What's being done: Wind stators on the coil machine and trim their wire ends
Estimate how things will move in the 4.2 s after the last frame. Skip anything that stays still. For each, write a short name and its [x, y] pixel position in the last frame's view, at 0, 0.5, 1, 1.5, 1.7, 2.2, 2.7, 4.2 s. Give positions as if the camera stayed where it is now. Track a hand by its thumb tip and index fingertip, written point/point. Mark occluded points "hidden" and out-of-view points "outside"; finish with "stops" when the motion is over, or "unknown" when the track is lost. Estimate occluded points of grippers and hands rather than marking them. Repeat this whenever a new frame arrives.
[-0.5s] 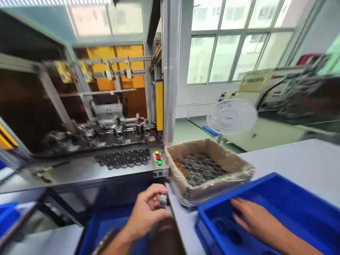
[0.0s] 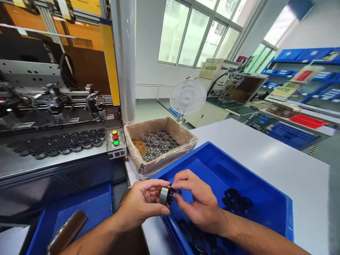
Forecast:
silver metal stator core: [164, 196] [160, 197] [159, 201] [159, 200] [158, 201] [155, 197] [140, 200] [158, 204]
black plastic end cap: [171, 196] [166, 199] [164, 202] [164, 202] [164, 202] [159, 199] [134, 204] [153, 203]
black plastic end cap: hidden hidden hidden hidden hidden hidden [180, 180] [164, 205]
left hand: [171, 214]/[169, 184] [170, 217]/[165, 184] [168, 221]/[164, 188] [168, 220]/[165, 189] [167, 221]/[165, 189] [161, 206]/[161, 185] [151, 209]/[149, 184] [167, 224]/[164, 190]
right hand: [177, 190]/[173, 189] [173, 202]/[166, 192] [168, 205]/[163, 194] [168, 205]/[163, 196] [168, 205]/[163, 196] [169, 185]/[170, 177] [182, 183]/[180, 185] [167, 208]/[162, 199]

